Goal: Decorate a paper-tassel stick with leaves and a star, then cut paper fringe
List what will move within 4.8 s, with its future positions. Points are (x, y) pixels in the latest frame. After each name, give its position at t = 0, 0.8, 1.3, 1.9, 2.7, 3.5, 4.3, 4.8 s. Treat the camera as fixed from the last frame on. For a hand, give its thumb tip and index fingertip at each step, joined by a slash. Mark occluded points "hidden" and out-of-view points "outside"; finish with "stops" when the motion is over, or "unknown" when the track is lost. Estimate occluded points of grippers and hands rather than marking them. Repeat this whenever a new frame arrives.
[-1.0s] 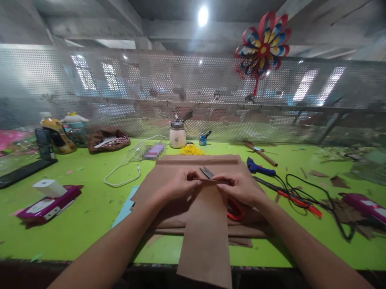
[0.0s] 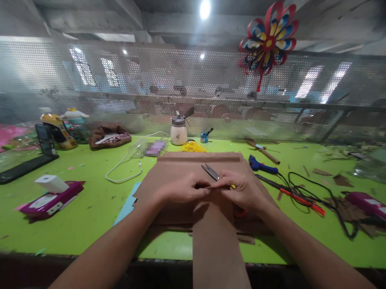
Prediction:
brown paper strip: (216, 235) (222, 237) (217, 234) (216, 232) (219, 232) (211, 228) (212, 223) (215, 225)
left hand: (211, 193)/(216, 196) (214, 191)/(218, 194) (213, 191)/(218, 193) (207, 191)/(215, 192) (209, 189)/(216, 191) (207, 185)/(203, 192) (205, 175)/(202, 183) (211, 178)/(210, 179)

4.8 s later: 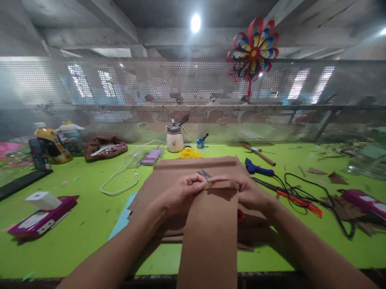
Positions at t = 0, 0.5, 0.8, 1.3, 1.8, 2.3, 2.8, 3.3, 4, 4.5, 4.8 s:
brown paper strip: (211, 234) (221, 216) (211, 237) (216, 228) (216, 235) (224, 236) (224, 237) (219, 238) (215, 239) (207, 242) (208, 242)
left hand: (205, 185)/(205, 187) (201, 176)/(207, 183) (209, 195)/(209, 194) (202, 187)/(200, 186) unknown
right hand: (223, 196)/(211, 181) (217, 189)/(212, 193) (215, 193)/(209, 195) (219, 186)/(214, 182) (219, 191)/(210, 190) (214, 191)/(208, 189) (215, 191)/(209, 190) (213, 193)/(207, 192) (212, 193)/(213, 199) (214, 194)/(224, 207) (213, 197)/(218, 206)

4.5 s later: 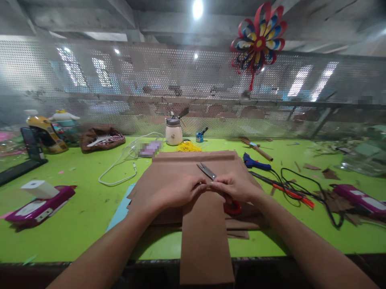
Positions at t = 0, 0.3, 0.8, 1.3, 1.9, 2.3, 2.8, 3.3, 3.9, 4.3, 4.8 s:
brown paper strip: (205, 230) (206, 230) (208, 228) (213, 226) (206, 229) (203, 231) (198, 233) (200, 233) (198, 237) (203, 240) (203, 229)
left hand: (209, 186)/(208, 192) (208, 187)/(206, 192) (205, 184)/(204, 195) (206, 185)/(199, 191) (202, 184)/(195, 193) (201, 185)/(198, 192) unknown
right hand: (213, 186)/(222, 198) (212, 189)/(216, 197) (214, 186)/(214, 193) (215, 185)/(213, 191) (213, 191)/(211, 192) (213, 192)/(210, 193) (214, 195)/(207, 194) (210, 194)/(207, 193) (208, 197)/(206, 196) (208, 198)/(206, 198) (213, 189)/(213, 195)

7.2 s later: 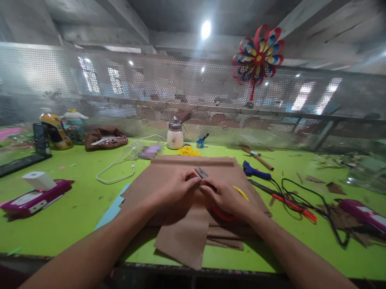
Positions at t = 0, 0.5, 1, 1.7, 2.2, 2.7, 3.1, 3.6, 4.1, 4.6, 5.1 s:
brown paper strip: (189, 226) (191, 220) (194, 225) (198, 218) (202, 226) (195, 230) (198, 231) (204, 225) (204, 227) (201, 217) (205, 220)
left hand: (203, 180)/(205, 186) (205, 179)/(206, 185) (202, 176)/(197, 181) (196, 174)/(196, 174) (202, 184)/(206, 184) (195, 164)/(204, 174) (202, 187)/(205, 188) (200, 188)/(203, 185) (203, 187)/(209, 194) (202, 185)/(212, 185) (202, 188)/(212, 187)
right hand: (204, 188)/(198, 187) (206, 185)/(205, 194) (212, 184)/(215, 194) (221, 170)/(213, 170) (214, 188)/(206, 181) (213, 185)/(208, 189) (211, 191)/(206, 190) (216, 187)/(207, 184) (212, 188)/(202, 185) (215, 188)/(206, 174) (211, 184)/(210, 185)

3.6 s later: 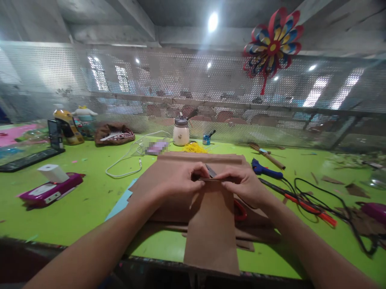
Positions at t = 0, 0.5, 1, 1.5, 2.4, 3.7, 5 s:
brown paper strip: (212, 223) (212, 225) (210, 215) (214, 217) (213, 217) (216, 219) (206, 227)
left hand: (208, 184)/(211, 182) (212, 184)/(217, 191) (210, 182)/(221, 182) (210, 184)/(220, 184) (213, 184)/(221, 188) (208, 182)/(202, 192) (206, 165)/(212, 175)
right hand: (225, 184)/(215, 181) (220, 185)/(210, 182) (224, 185)/(214, 171) (220, 181)/(219, 182) (221, 183)/(216, 182) (224, 180)/(225, 183) (219, 184)/(217, 191)

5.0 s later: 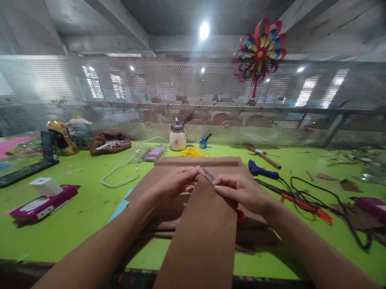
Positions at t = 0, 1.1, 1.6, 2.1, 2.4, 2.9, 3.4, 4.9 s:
brown paper strip: (204, 233) (215, 219) (216, 221) (214, 223) (213, 224) (212, 219) (216, 218) (216, 230)
left hand: (202, 170)/(209, 179) (207, 187)/(208, 188) (210, 185)/(215, 192) (211, 186)/(215, 192) (211, 187)/(216, 191) (209, 187)/(214, 187) (209, 188)/(210, 195) (206, 193)/(199, 205)

